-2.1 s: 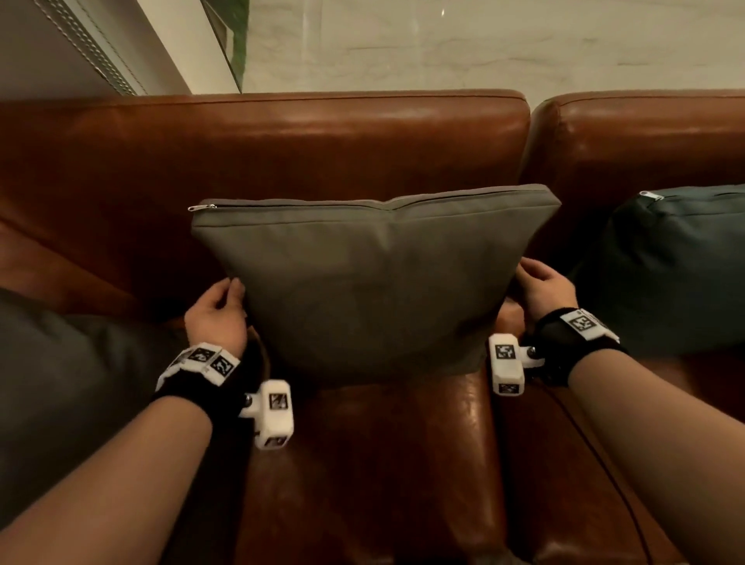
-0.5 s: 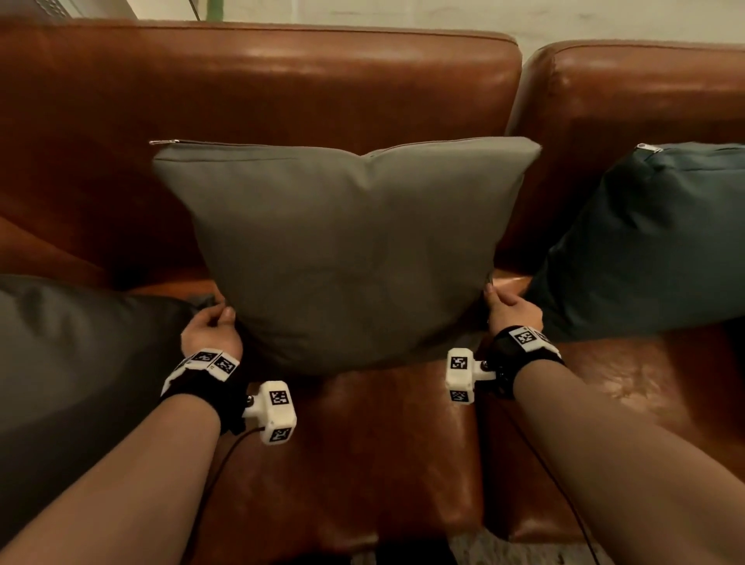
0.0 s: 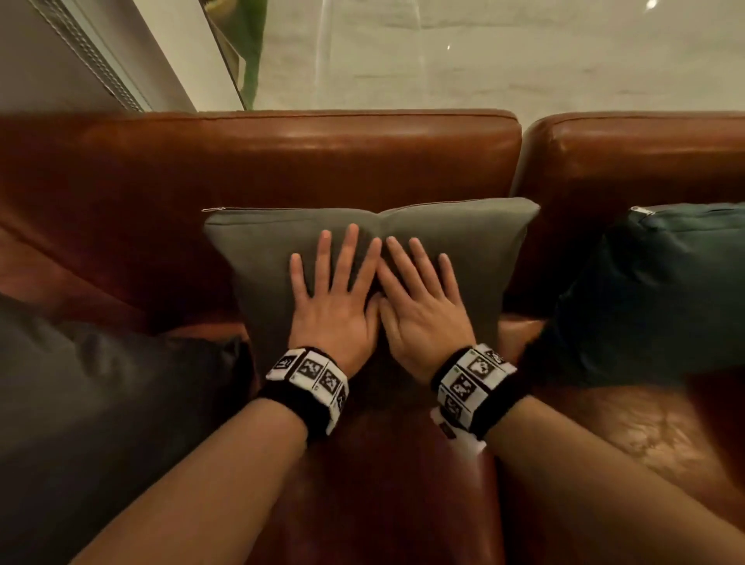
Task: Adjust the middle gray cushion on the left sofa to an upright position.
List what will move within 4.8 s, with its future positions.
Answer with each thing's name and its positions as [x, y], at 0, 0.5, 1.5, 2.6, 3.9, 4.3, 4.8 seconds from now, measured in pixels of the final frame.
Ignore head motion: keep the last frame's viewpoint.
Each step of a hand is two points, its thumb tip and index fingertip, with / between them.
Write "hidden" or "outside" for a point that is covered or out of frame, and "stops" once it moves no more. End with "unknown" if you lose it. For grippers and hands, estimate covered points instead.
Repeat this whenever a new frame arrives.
left hand: [380, 297]/[373, 242] [321, 276]/[299, 230] [311, 258]/[296, 213] [378, 394]/[383, 350] [303, 268]/[294, 221] [321, 263]/[318, 220] [228, 248]/[232, 243]
right hand: [379, 300]/[376, 252] [352, 291]/[348, 242] [343, 329]/[347, 285] [386, 298]/[383, 249] [449, 244]/[469, 206] [399, 259]/[411, 215] [516, 231]/[507, 244]

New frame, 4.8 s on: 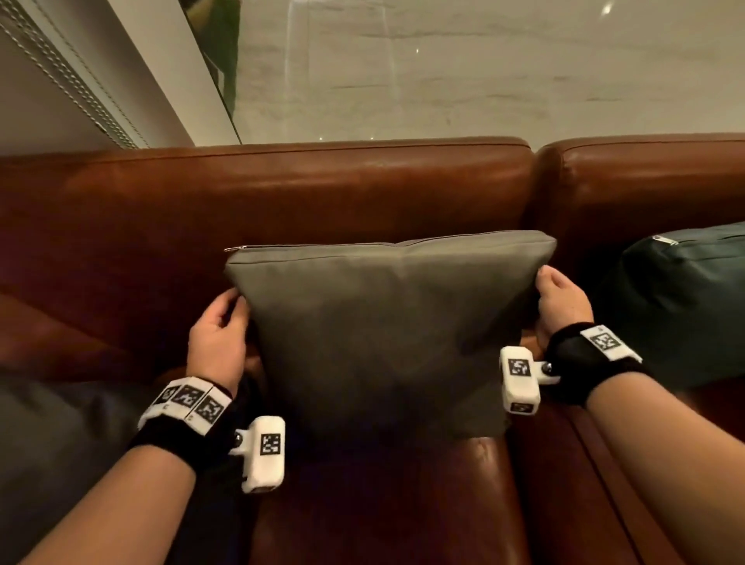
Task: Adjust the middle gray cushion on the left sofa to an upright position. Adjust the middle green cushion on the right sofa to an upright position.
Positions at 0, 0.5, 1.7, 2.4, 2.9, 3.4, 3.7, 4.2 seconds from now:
gray cushion: [390, 335] [392, 335] [383, 324] [386, 327] [358, 338] stops
green cushion: [687, 305] [687, 305] [687, 305] [687, 305] [687, 305] [677, 298] [671, 308] [654, 319]
left hand: [244, 294]/[245, 285] [243, 306]/[248, 300] [265, 389]/[267, 383] [275, 442]/[276, 445] [484, 500]/[502, 501] [702, 319]/[621, 288] [675, 296]/[605, 270] [744, 249]/[714, 224]
right hand: [537, 260]/[523, 269] [539, 290]/[531, 283] [519, 343]/[518, 345] [513, 385]/[510, 388] [708, 400]/[702, 398] outside outside outside/[734, 225]

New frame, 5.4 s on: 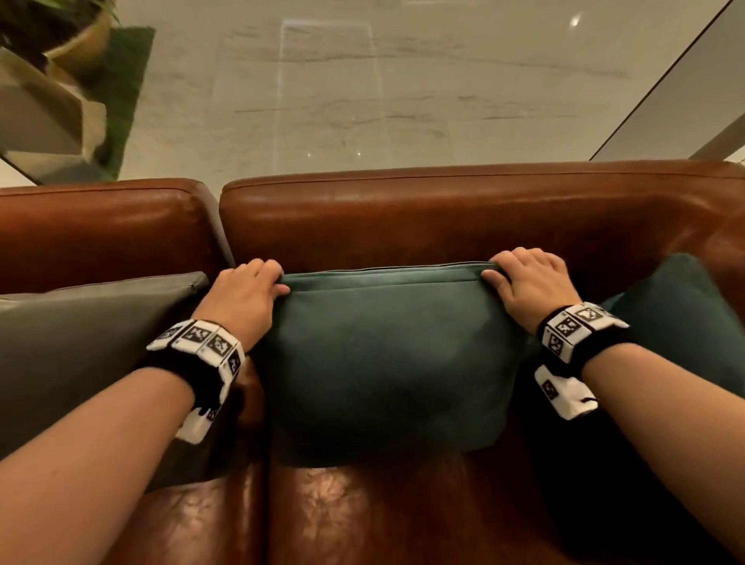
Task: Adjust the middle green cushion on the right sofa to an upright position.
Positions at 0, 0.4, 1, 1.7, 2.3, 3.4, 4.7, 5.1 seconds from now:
green cushion: [390, 363] [382, 356] [381, 341] [380, 325] [383, 324] [381, 349] stops
left hand: [282, 285]/[276, 283] [358, 333]/[356, 285] [400, 367]/[401, 320] [363, 433]/[364, 395] [342, 475]/[366, 443] [383, 336]/[383, 290] [244, 337]/[241, 333] [247, 356]/[257, 349]
right hand: [485, 270]/[489, 266] [406, 334]/[406, 295] [411, 363]/[420, 317] [420, 409]/[432, 378] [426, 475]/[406, 444] [409, 341]/[404, 300] [514, 323]/[513, 323] [510, 345]/[503, 343]

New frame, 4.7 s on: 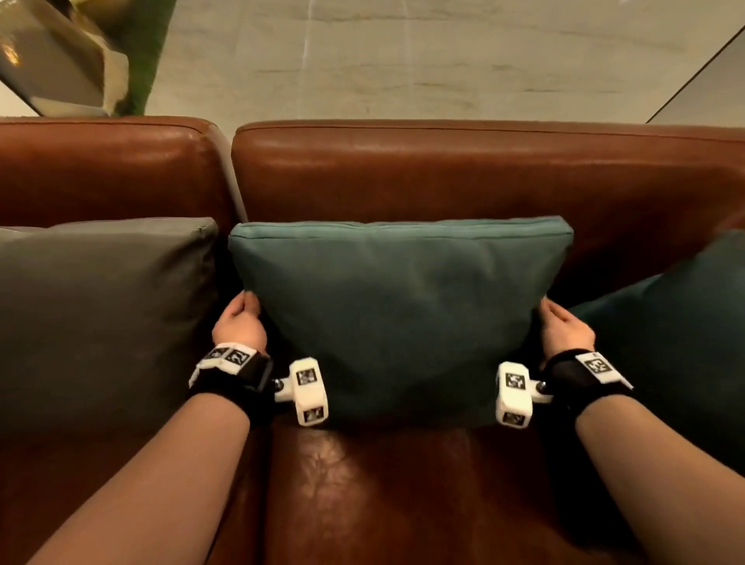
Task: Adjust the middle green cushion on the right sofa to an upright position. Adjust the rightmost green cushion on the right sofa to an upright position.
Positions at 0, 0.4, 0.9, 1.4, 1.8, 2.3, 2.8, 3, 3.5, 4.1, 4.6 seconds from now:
green cushion: [687, 355] [687, 355] [687, 355] [687, 355] [687, 355] [687, 355] [687, 355] [687, 355] [709, 429] outside outside
left hand: [253, 289]/[251, 286] [256, 308]/[267, 304] [252, 335]/[257, 325] [264, 352]/[259, 347] [272, 381]/[268, 378] [279, 416]/[275, 407] [280, 451]/[281, 455] [321, 483]/[328, 493] outside outside/[734, 244] outside
right hand: [539, 295]/[537, 297] [531, 320]/[524, 318] [537, 330]/[525, 328] [536, 345]/[530, 347] [516, 378]/[518, 375] [511, 403]/[514, 398] [518, 425]/[524, 426] [564, 498]/[558, 482] outside outside outside

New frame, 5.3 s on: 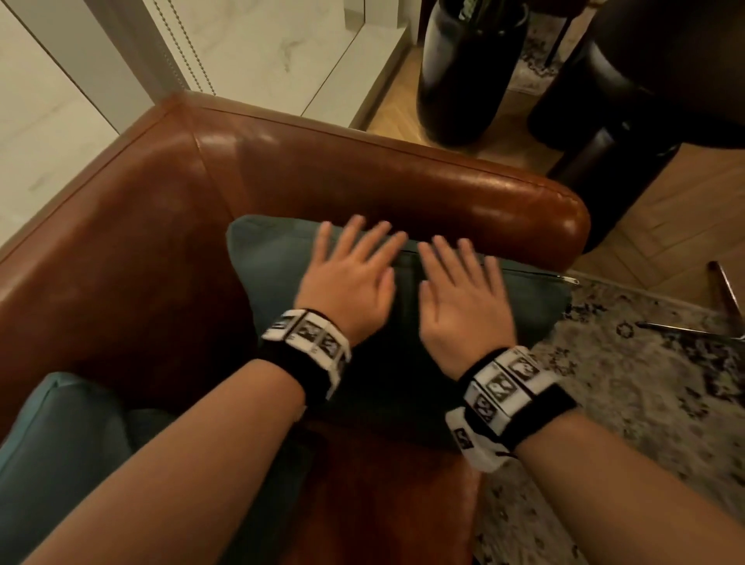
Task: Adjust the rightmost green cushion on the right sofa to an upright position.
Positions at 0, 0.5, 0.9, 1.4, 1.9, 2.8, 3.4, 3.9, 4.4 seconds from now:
green cushion: [390, 332] [388, 335] [380, 333] [369, 345] [383, 325] [380, 325] [387, 324] [386, 327] [380, 328]
left hand: [389, 274]/[393, 239] [358, 299]/[359, 247] [313, 310]/[277, 268] [312, 331]/[311, 289] [320, 345]/[307, 297] [321, 267]/[319, 230] [396, 255]/[389, 244] [372, 246]/[368, 244] [317, 242]/[304, 247]
right hand: [426, 281]/[430, 242] [437, 310]/[442, 263] [467, 313]/[476, 265] [414, 319]/[421, 269] [426, 452]/[383, 433] [428, 302]/[431, 261] [413, 258]/[425, 250] [438, 255]/[449, 246] [461, 267]/[470, 272]

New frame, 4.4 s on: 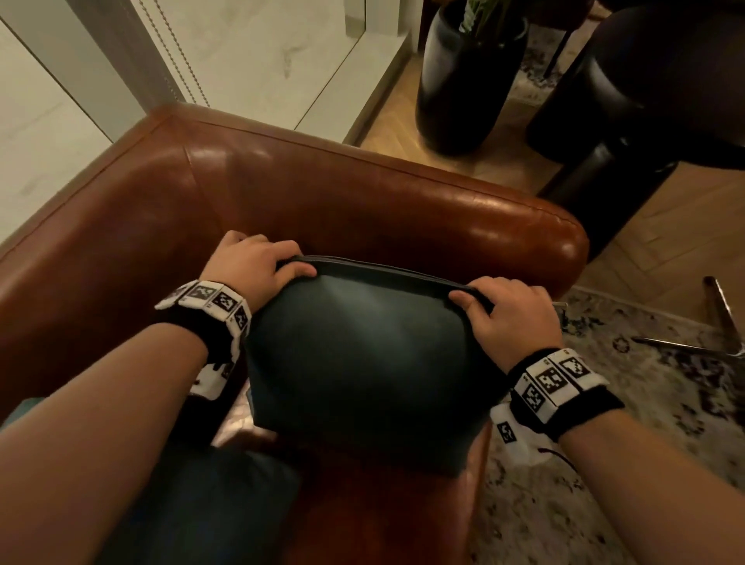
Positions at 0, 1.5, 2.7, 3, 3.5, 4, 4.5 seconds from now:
green cushion: [372, 355] [376, 352] [369, 351] [368, 344] [368, 347] [371, 339] [371, 332]
left hand: [309, 264]/[296, 268] [224, 257]/[237, 257] [229, 295]/[238, 283] [222, 283]/[220, 278] [239, 311]/[246, 304] [225, 317]/[235, 301] [235, 333]/[235, 317]
right hand: [456, 292]/[466, 297] [536, 325]/[537, 322] [523, 364]/[517, 355] [524, 359]/[527, 355] [495, 388]/[497, 380] [508, 406]/[502, 393] [494, 403]/[497, 394]

